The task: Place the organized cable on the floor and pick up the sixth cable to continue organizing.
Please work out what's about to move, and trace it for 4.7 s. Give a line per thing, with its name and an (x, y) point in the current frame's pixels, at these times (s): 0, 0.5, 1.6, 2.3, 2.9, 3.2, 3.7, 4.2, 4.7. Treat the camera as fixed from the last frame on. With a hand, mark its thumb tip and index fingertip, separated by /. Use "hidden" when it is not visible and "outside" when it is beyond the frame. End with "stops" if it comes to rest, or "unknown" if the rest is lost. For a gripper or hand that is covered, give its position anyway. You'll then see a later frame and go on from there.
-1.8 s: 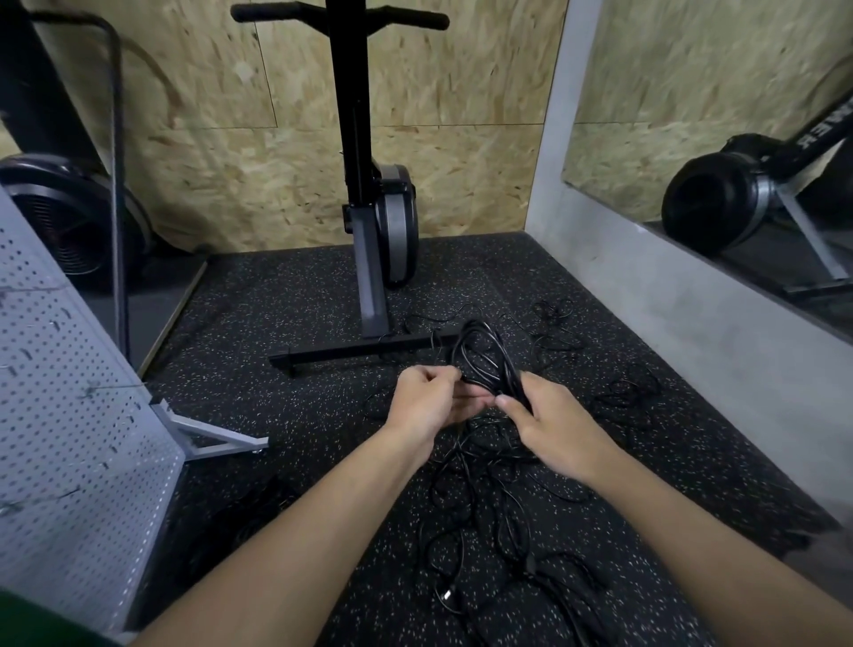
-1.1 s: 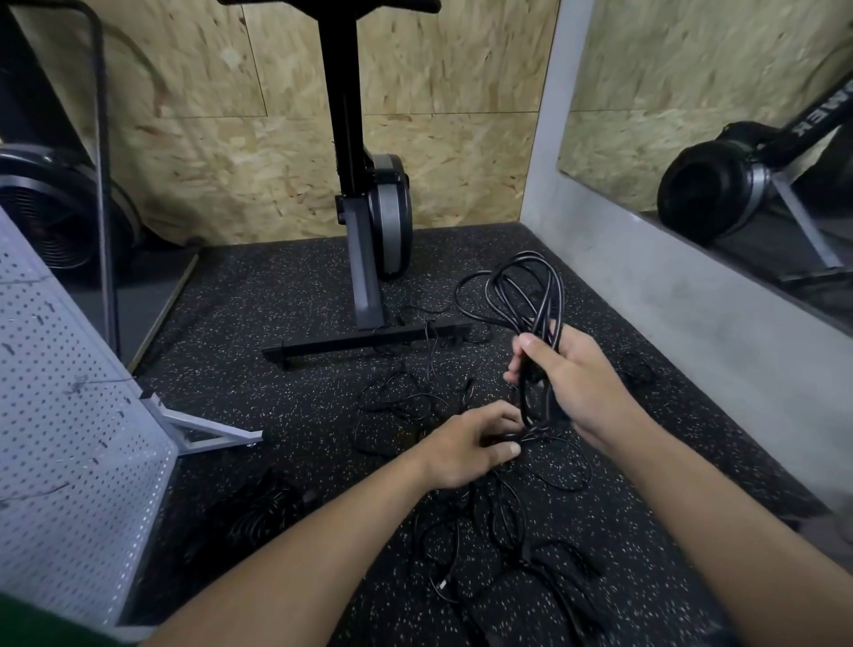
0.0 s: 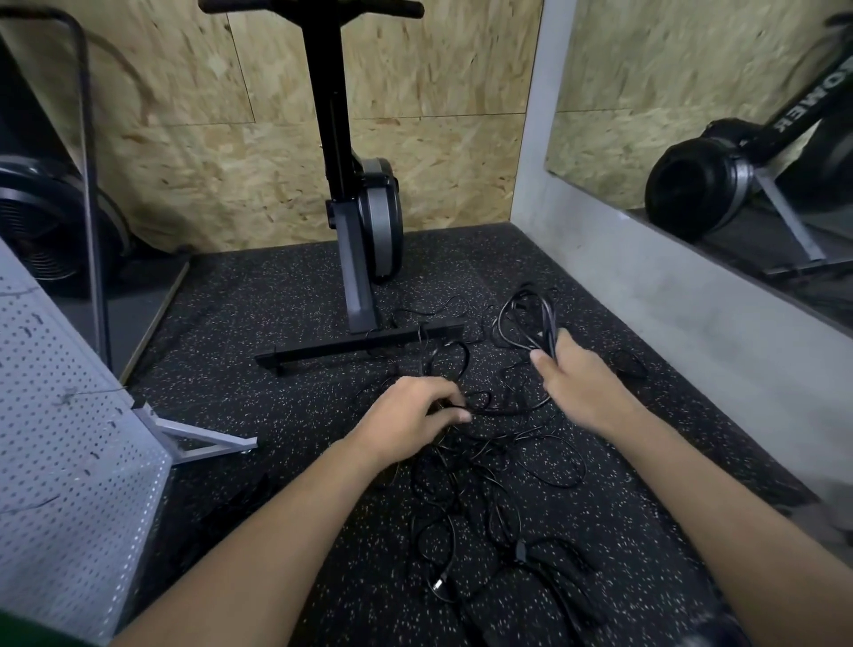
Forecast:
coiled black power cable: (533, 331) (488, 381) (492, 383) (500, 335) (500, 341) (525, 324) (501, 370) (485, 400) (492, 411)
left hand: (470, 412)/(463, 408) (478, 381)/(443, 385) (443, 369)/(441, 387) (457, 359)/(469, 387) (470, 372)/(464, 389) (472, 436)/(478, 433) (476, 378)/(484, 358) (469, 386)/(485, 342) (474, 430)/(496, 386)
right hand: (535, 347)/(538, 343) (474, 415)/(503, 398) (505, 386)/(482, 393) (504, 352)/(486, 351) (494, 375)/(490, 385) (510, 347)/(503, 349) (502, 357)/(500, 378) (486, 410)/(504, 433) (489, 427)/(496, 436)

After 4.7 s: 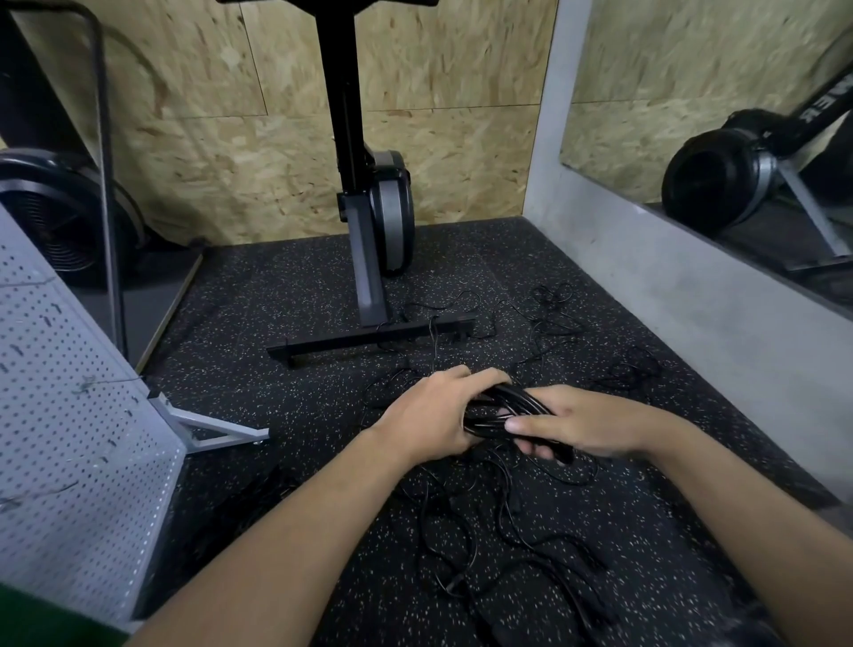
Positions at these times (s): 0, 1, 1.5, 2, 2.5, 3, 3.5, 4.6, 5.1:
coiled black power cable: (507, 407) (520, 342) (506, 335) (507, 322) (545, 306) (529, 358) (501, 401) (513, 401) (552, 323)
left hand: (488, 425)/(511, 381) (453, 355)/(469, 360) (459, 337)/(477, 333) (462, 371)/(478, 345) (487, 432)/(492, 438) (509, 391)/(507, 391) (507, 373)/(499, 372) (457, 404)/(477, 396) (482, 351)/(490, 356)
right hand: (504, 423)/(511, 431) (534, 367)/(536, 385) (511, 362)/(502, 354) (509, 345)/(512, 364) (542, 334)/(543, 343) (527, 373)/(535, 370) (497, 421)/(502, 416) (536, 412)/(523, 408) (567, 341)/(565, 353)

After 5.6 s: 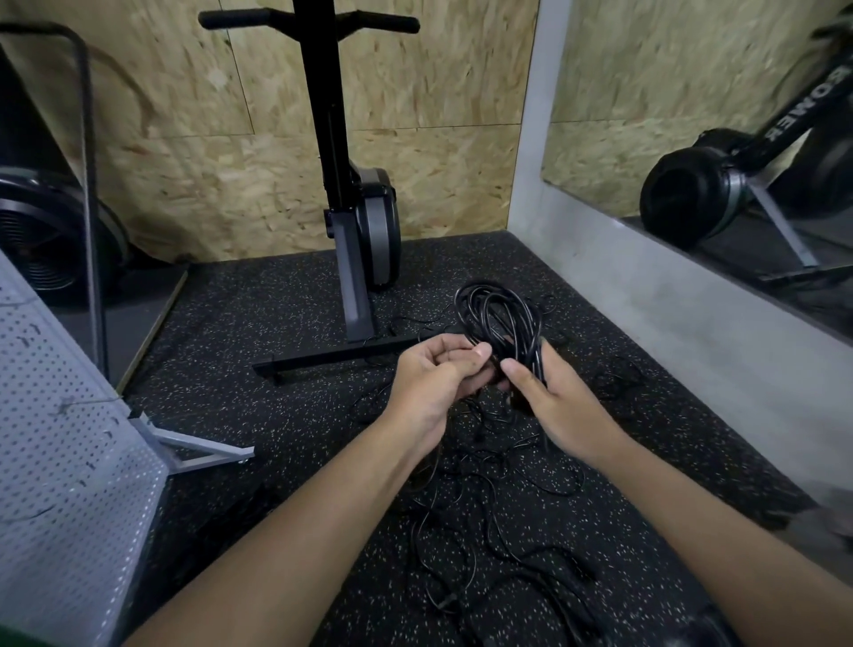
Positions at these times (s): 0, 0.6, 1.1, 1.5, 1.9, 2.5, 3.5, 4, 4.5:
coiled black power cable: (505, 327) (510, 320) (554, 321) (537, 367) (468, 418) (461, 409) (487, 361) (499, 346) (557, 339)
left hand: (487, 351)/(478, 347) (474, 403)/(494, 366) (474, 465)/(465, 484) (479, 415)/(464, 416) (460, 378)/(449, 383) (422, 369)/(421, 390) (446, 384)/(463, 366) (477, 463)/(493, 426) (489, 421)/(490, 417)
right hand: (505, 359)/(494, 347) (502, 361)/(498, 367) (543, 351)/(549, 339) (537, 395)/(554, 341) (473, 436)/(478, 401) (484, 439)/(482, 442) (491, 398)/(483, 385) (500, 382)/(497, 385) (555, 369)/(561, 355)

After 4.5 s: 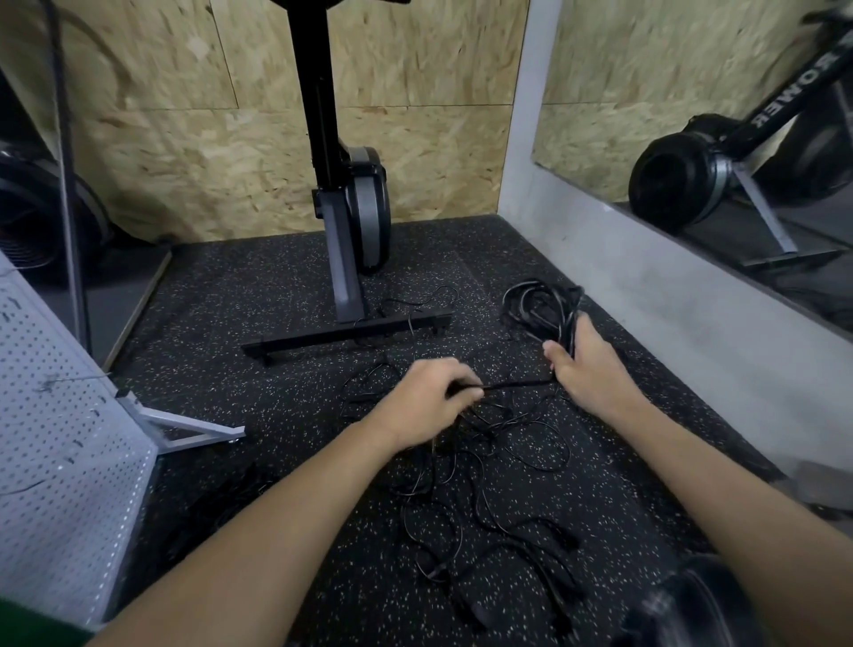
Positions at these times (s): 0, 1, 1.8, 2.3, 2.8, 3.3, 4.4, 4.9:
coiled black power cable: (546, 313) (468, 379) (510, 315) (484, 320) (525, 303) (506, 319) (542, 299) (501, 376)
left hand: (480, 392)/(481, 389) (470, 350)/(462, 348) (466, 362)/(476, 348) (457, 365)/(456, 332) (461, 366)/(469, 368) (490, 383)/(486, 403) (444, 411)/(442, 432) (488, 364)/(477, 361)
right hand: (544, 343)/(551, 330) (475, 405)/(458, 384) (502, 345)/(501, 333) (487, 349)/(483, 342) (518, 328)/(524, 325) (496, 345)/(500, 340) (526, 330)/(529, 315) (490, 377)/(486, 365)

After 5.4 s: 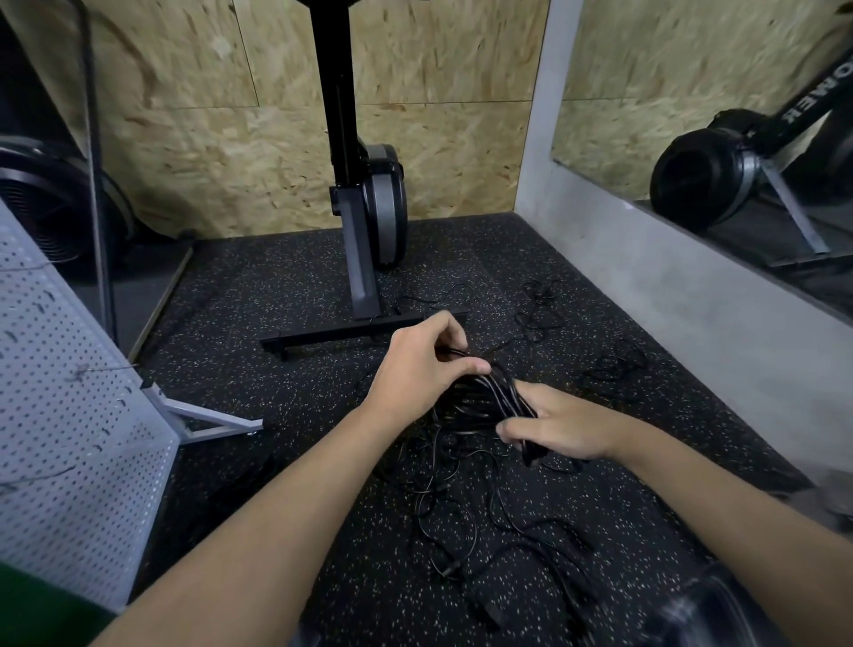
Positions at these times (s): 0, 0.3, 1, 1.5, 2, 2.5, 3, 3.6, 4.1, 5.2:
coiled black power cable: (488, 399) (486, 375) (510, 319) (522, 310) (565, 296) (518, 358) (494, 368) (549, 324) (528, 321) (478, 418)
left hand: (489, 366)/(461, 354) (436, 336)/(440, 382) (468, 331)/(473, 326) (468, 388)/(496, 365) (486, 402)/(478, 407) (518, 363)/(497, 346) (484, 349)/(466, 330) (469, 365)/(475, 377) (450, 296)/(468, 296) (463, 349)/(459, 370)
right hand: (496, 426)/(491, 421) (505, 404)/(511, 408) (511, 349)/(503, 322) (518, 341)/(511, 338) (556, 323)/(550, 321) (507, 354)/(506, 356) (506, 396)/(507, 393) (545, 347)/(546, 349) (528, 352)/(525, 353) (509, 441)/(516, 445)

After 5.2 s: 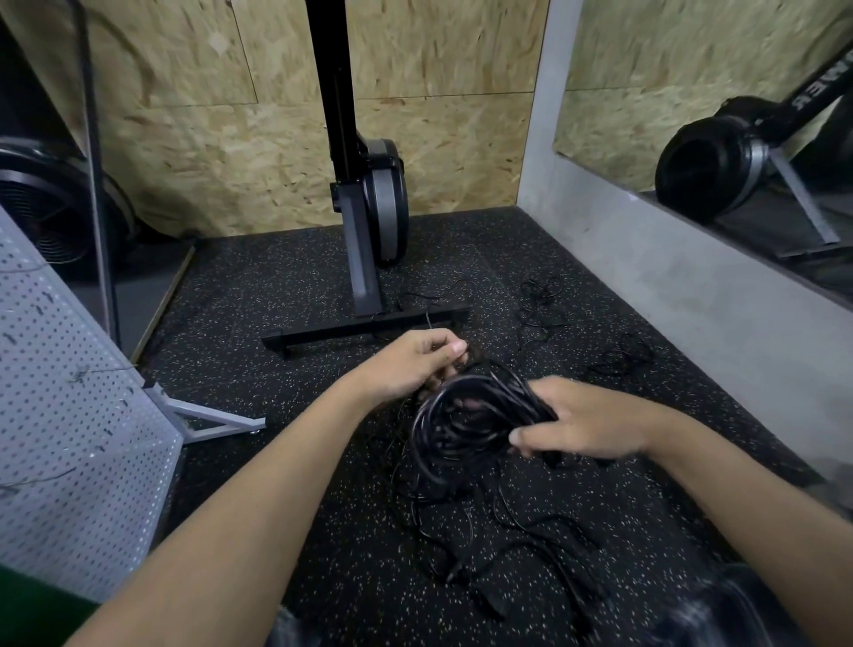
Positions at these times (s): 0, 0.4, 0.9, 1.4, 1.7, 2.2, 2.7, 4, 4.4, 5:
coiled black power cable: (480, 416) (488, 370) (520, 319) (502, 392) (482, 423) (470, 414) (471, 407) (465, 413) (461, 407) (538, 344)
left hand: (464, 346)/(460, 367) (455, 365)/(455, 389) (511, 378)/(512, 393) (486, 360)/(465, 364) (488, 382)/(464, 370) (472, 365)/(463, 372) (463, 347)/(466, 372) (481, 368)/(456, 358) (457, 356)/(462, 369) (514, 388)/(504, 402)
right hand: (512, 440)/(519, 444) (514, 390)/(501, 360) (536, 339)/(555, 307) (521, 413)/(506, 365) (494, 442)/(476, 387) (486, 441)/(471, 373) (486, 429)/(468, 363) (474, 433)/(468, 389) (474, 431)/(462, 368) (542, 363)/(557, 322)

